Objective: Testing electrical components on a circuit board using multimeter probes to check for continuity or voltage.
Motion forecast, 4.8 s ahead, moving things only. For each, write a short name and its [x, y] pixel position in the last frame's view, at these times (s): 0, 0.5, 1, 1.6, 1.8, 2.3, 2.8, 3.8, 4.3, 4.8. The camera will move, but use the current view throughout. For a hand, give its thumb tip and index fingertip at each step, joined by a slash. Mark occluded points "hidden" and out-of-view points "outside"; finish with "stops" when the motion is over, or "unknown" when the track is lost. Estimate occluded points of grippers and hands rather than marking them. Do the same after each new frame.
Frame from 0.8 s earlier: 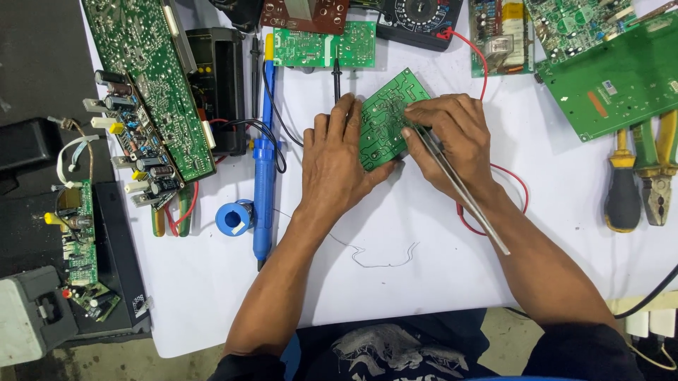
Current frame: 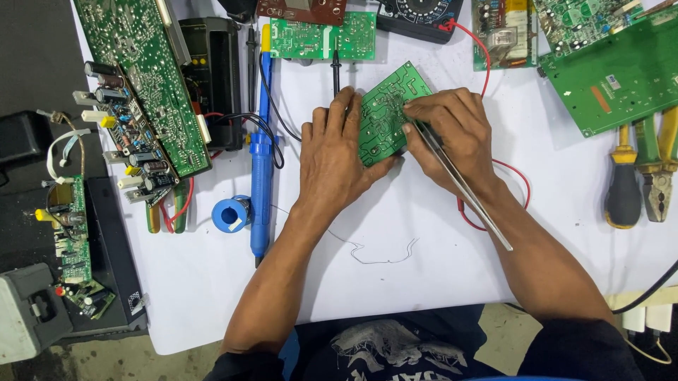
long metal tweezers: [459, 182] [462, 179] [471, 165] [483, 164] [473, 163] [472, 169] [466, 169] [477, 167] [462, 171] [477, 170]

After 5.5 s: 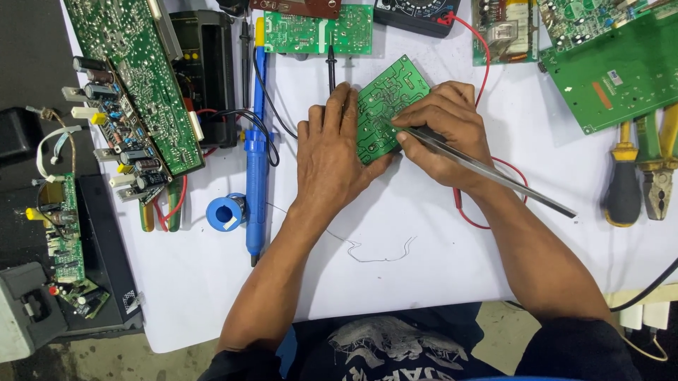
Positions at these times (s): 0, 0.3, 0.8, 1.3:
long metal tweezers: [485, 171] [493, 160] [481, 161] [530, 162]
right hand: [394, 131]/[396, 129] [394, 133]/[396, 131] [391, 131]/[391, 122] [442, 110]/[439, 103]

